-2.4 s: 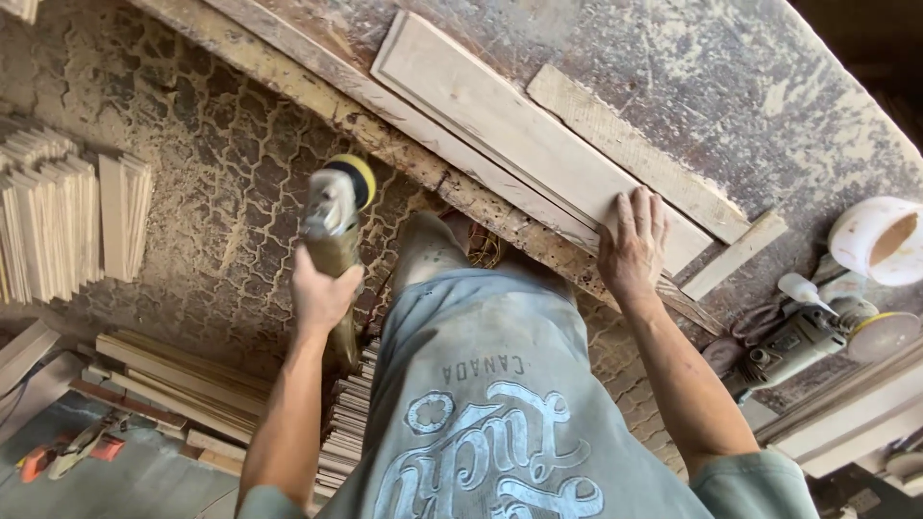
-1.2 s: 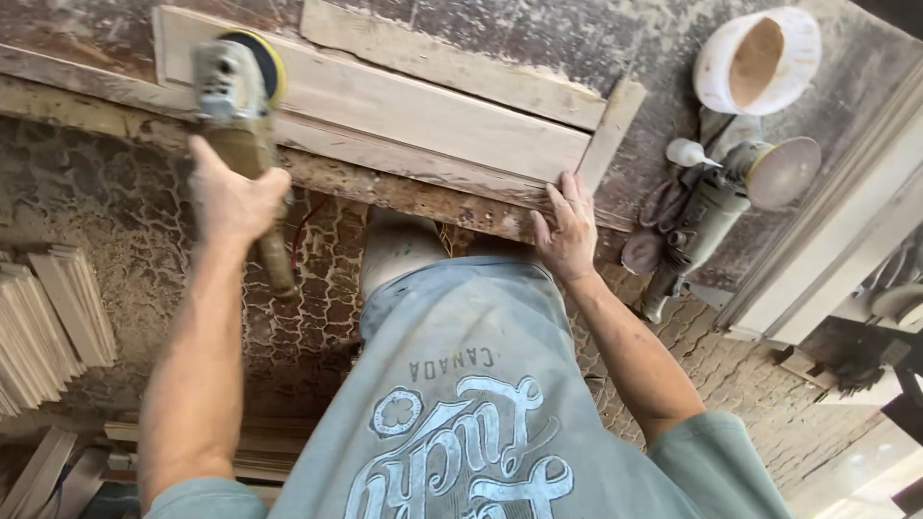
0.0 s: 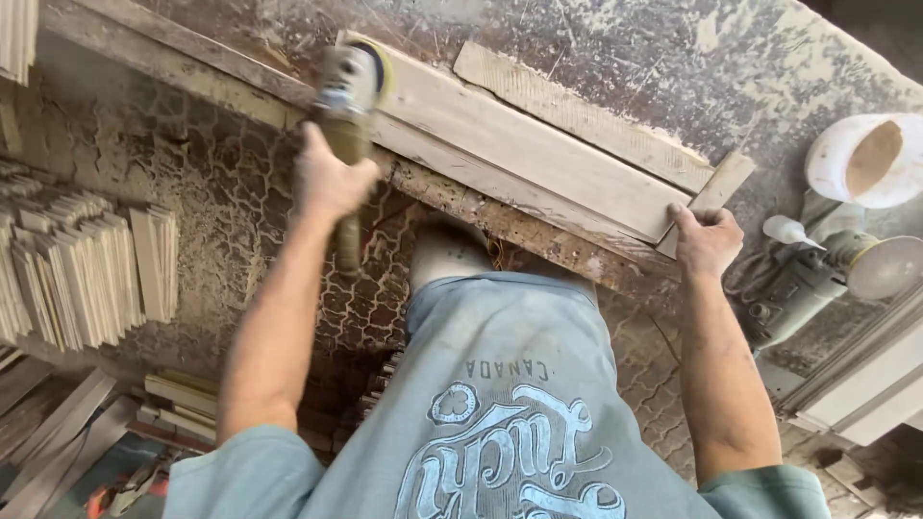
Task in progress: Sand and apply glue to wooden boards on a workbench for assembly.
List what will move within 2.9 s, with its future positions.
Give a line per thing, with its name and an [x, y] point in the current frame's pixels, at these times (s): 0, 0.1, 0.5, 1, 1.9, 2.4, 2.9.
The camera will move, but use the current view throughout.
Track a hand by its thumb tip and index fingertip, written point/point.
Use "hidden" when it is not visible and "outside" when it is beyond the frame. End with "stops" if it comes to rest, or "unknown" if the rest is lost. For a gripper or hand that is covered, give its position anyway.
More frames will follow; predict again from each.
olive angle sander with yellow pad: [345, 137] [312, 132] [529, 188] [547, 202] [579, 220] [527, 212] [309, 126]
left hand: [375, 171]/[335, 136] [350, 164]/[300, 125] [524, 226]/[501, 173] [537, 236]/[520, 192] [563, 254]/[548, 203] [515, 245]/[497, 201] [333, 153]/[302, 120]
right hand: [671, 207]/[690, 217] [670, 206]/[689, 216] [686, 192]/[685, 209] [679, 193]/[697, 208] [668, 181]/[686, 197] [682, 182]/[702, 199] [680, 174]/[703, 198]

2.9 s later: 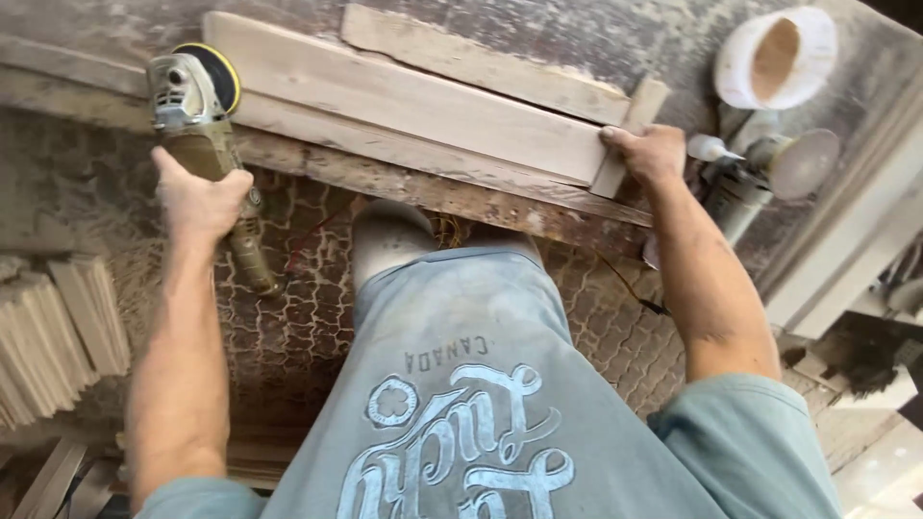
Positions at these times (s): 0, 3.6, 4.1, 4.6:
olive angle sander with yellow pad: [206, 151] hidden hidden [296, 226]
long pinkish wooden panel: [851, 209] [851, 209] [851, 209] outside
right hand: [607, 132]/[632, 152] [447, 237]/[455, 230] [776, 231]/[807, 239] [809, 212]/[888, 213]

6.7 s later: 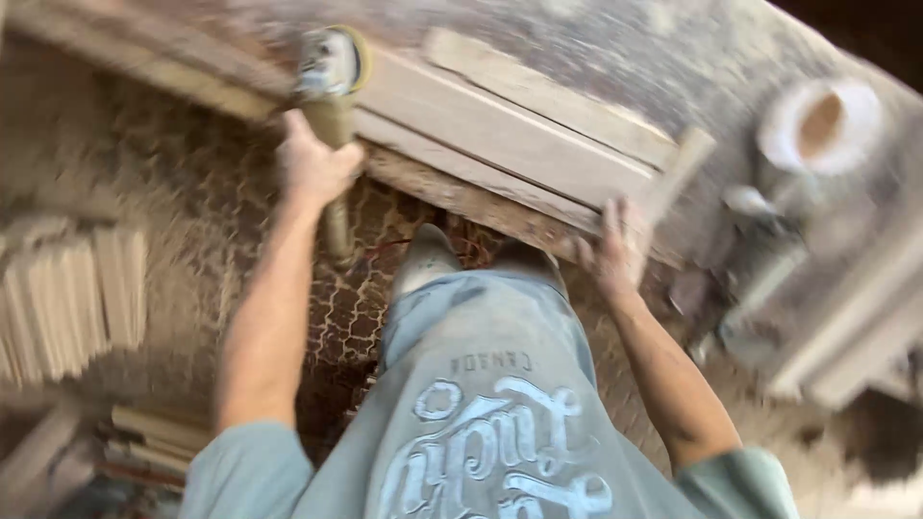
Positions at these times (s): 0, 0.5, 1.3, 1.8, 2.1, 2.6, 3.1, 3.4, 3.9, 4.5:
olive angle sander with yellow pad: [330, 121] [541, 192] [313, 134] [543, 205] [576, 214] [298, 150] [515, 218] [552, 225] [305, 145] [570, 228]
left hand: [353, 150]/[315, 124] [532, 230]/[510, 186] [340, 166]/[293, 127] [537, 236]/[519, 197] [560, 251]/[547, 207] [328, 182]/[280, 150] [503, 250]/[486, 209] [533, 261]/[523, 217] [335, 173]/[292, 143] [545, 264]/[538, 220]
right hand: [577, 241]/[607, 202] [582, 249]/[611, 223] [568, 242]/[599, 200] [618, 227]/[630, 217] [621, 226]/[636, 215] [612, 185]/[618, 180] [616, 174]/[624, 176] [620, 175]/[629, 178] [625, 176]/[635, 180] [613, 162]/[636, 171]

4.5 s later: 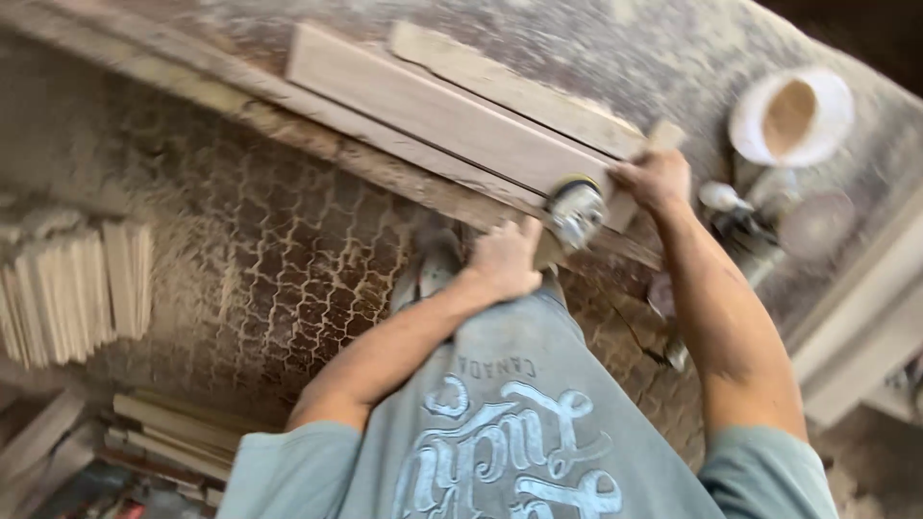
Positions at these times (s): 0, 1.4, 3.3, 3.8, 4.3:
olive angle sander with yellow pad: [558, 238] [294, 350] hidden hidden [292, 197]
long pinkish wooden panel: [454, 118] [449, 82] hidden hidden hidden
wooden panel with a small knot: [870, 366] [870, 366] [870, 366] outside outside
left hand: [533, 274]/[526, 230] [297, 349]/[304, 354] unknown
right hand: [604, 170]/[627, 178] [449, 86]/[463, 87] [609, 274]/[612, 269] [870, 282]/outside [899, 297]/[878, 343]

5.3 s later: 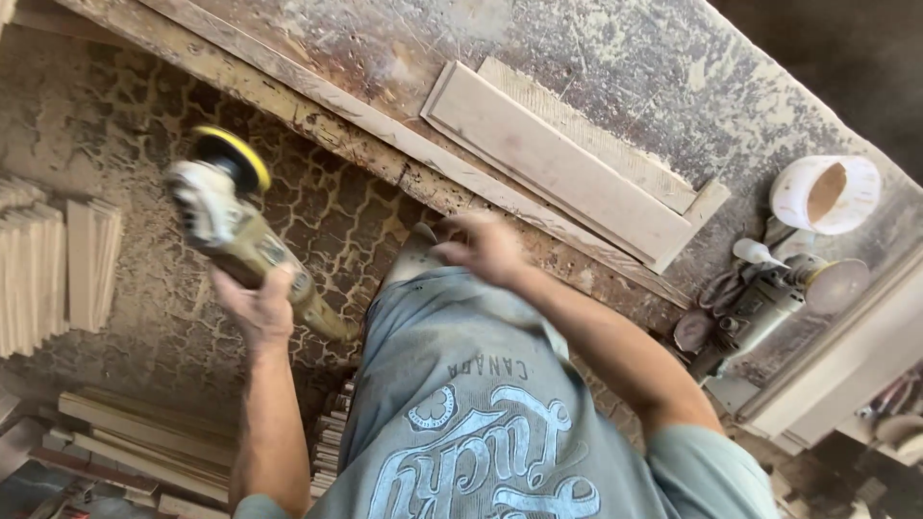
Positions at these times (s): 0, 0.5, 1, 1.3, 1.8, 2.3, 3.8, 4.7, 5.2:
olive angle sander with yellow pad: [251, 248] [107, 179] [180, 54] outside [422, 135] stops
wooden panel with a small knot: [557, 166] [557, 166] [557, 166] [499, 167] [600, 156] [482, 162] [515, 156] stops
small white glue bottle: [751, 251] [751, 251] [751, 251] [751, 251] [751, 251] [751, 251] [597, 266] [575, 229] [571, 224]
left hand: [304, 254]/[247, 227] [95, 208]/[57, 151] [199, 75]/[201, 44] [241, 20]/outside [426, 119]/[393, 80] [416, 167]/[426, 132] [628, 274]/[627, 260] [593, 230]/[581, 241] [597, 226]/[577, 234]
right hand: [436, 253]/[440, 228] [249, 287]/[258, 261] [449, 171]/[454, 126] [519, 211]/[555, 186] [519, 180]/[506, 200] [470, 222]/[473, 218] [700, 253]/[707, 244] [815, 186]/[814, 198] [679, 200]/[681, 203]

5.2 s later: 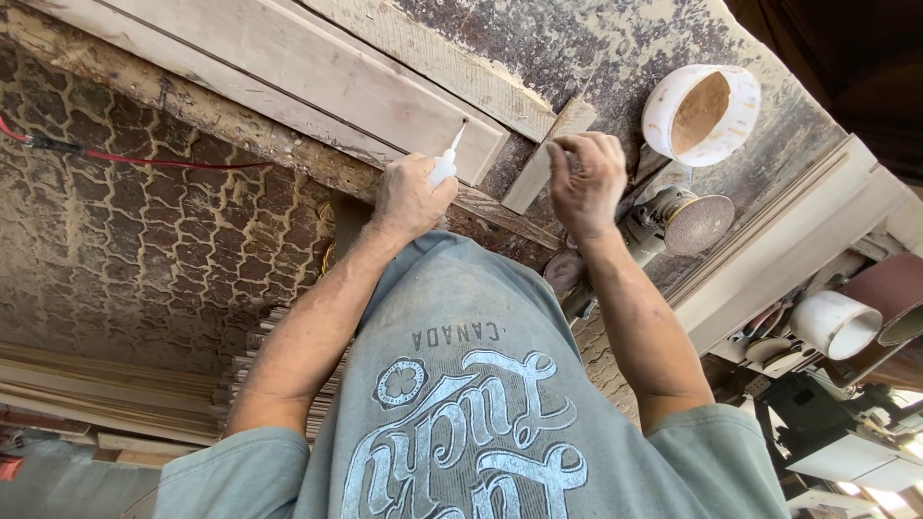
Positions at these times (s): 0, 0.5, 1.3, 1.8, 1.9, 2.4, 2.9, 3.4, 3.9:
small white glue bottle: [441, 169] [431, 172] [419, 126] [405, 133] [389, 131] [255, 70] [211, 25] [229, 33] [400, 175]
grey angle grinder with sanding disc: [646, 238] [646, 238] [679, 266] [665, 300] stops
blue-grey sandpaper piece: hidden hidden [666, 209] [658, 222] [674, 238] [565, 260] [438, 137] [447, 145] [524, 207]
left hand: [453, 177]/[434, 187] [444, 180]/[433, 182] [430, 139]/[419, 128] [421, 145]/[411, 135] [409, 141]/[397, 133] [270, 82]/[262, 69] [229, 40]/[219, 37] [249, 50]/[243, 37] [411, 185]/[400, 182]
right hand: [552, 139]/[556, 143] [488, 122]/[491, 119] [590, 236]/[644, 227] [637, 227]/[661, 226] [659, 244]/[662, 241] [573, 260]/[576, 236] [433, 178]/[423, 140] [433, 188]/[417, 147] [511, 232]/[498, 211]

